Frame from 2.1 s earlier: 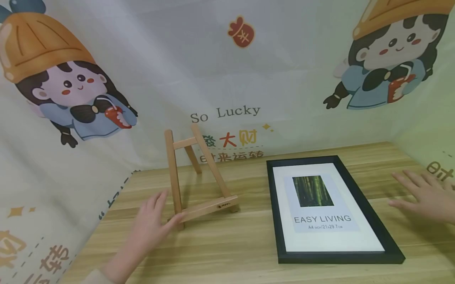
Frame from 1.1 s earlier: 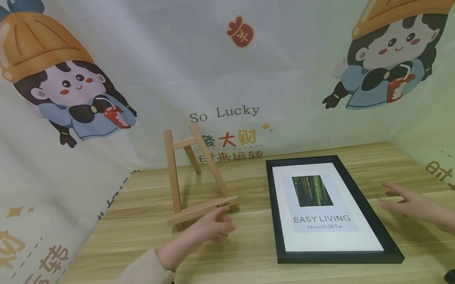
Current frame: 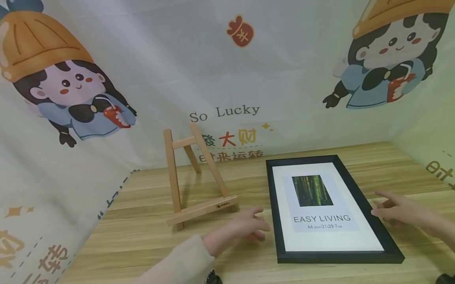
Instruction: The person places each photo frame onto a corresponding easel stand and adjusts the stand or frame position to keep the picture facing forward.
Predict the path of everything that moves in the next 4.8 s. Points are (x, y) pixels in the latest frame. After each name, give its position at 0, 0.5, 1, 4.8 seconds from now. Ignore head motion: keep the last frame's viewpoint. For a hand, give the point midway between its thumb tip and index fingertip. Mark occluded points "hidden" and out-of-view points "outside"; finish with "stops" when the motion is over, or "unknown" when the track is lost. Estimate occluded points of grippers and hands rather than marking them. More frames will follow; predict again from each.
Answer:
right hand: (359, 196) (356, 202) (357, 209) (363, 213)

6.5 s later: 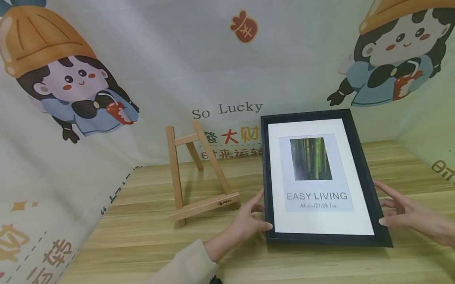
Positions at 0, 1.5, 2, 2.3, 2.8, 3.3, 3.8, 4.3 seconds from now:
black photo frame: (318, 177) (301, 146) (294, 136) (286, 131) (273, 124) (262, 121) (249, 124) (240, 125)
left hand: (259, 201) (247, 185) (240, 177) (234, 173) (223, 168) (212, 169) (202, 169) (195, 171)
right hand: (361, 194) (347, 173) (339, 164) (330, 158) (317, 153) (306, 150) (294, 149) (285, 149)

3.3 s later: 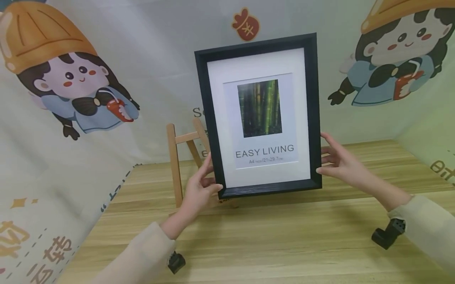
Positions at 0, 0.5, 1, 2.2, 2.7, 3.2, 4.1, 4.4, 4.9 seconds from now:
black photo frame: (262, 120) (250, 123) (241, 124) (210, 131) (201, 134) (193, 137) (187, 142) stops
left hand: (212, 167) (203, 168) (196, 169) (171, 175) (164, 178) (158, 180) (152, 184) stops
right hand: (306, 149) (294, 148) (286, 148) (258, 150) (250, 152) (242, 153) (234, 156) stops

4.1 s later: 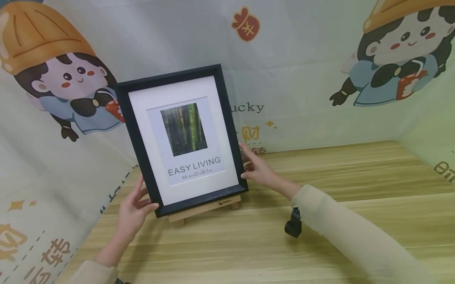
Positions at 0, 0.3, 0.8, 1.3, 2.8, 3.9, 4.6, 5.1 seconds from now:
black photo frame: (187, 143) (187, 143) (186, 143) (187, 143) (187, 143) (187, 142) (194, 141) (199, 139)
wooden easel stand: (205, 208) (205, 208) (205, 208) (205, 208) (205, 208) (206, 207) (211, 205) (214, 204)
left hand: (151, 186) (151, 186) (151, 187) (151, 187) (153, 191) (161, 197) (167, 194) (172, 192)
right hand: (234, 157) (234, 158) (233, 157) (233, 157) (234, 163) (234, 180) (239, 178) (243, 177)

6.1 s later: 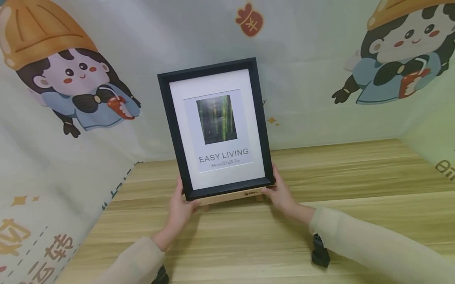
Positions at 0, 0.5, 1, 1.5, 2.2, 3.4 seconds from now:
black photo frame: (219, 132) (226, 131) (232, 130) (237, 129) (242, 129) (246, 129)
wooden easel stand: (230, 196) (235, 196) (240, 195) (245, 195) (248, 195) (252, 196)
left hand: (188, 183) (194, 182) (198, 180) (202, 179) (206, 179) (209, 179)
right hand: (260, 173) (266, 173) (271, 173) (276, 174) (280, 175) (284, 176)

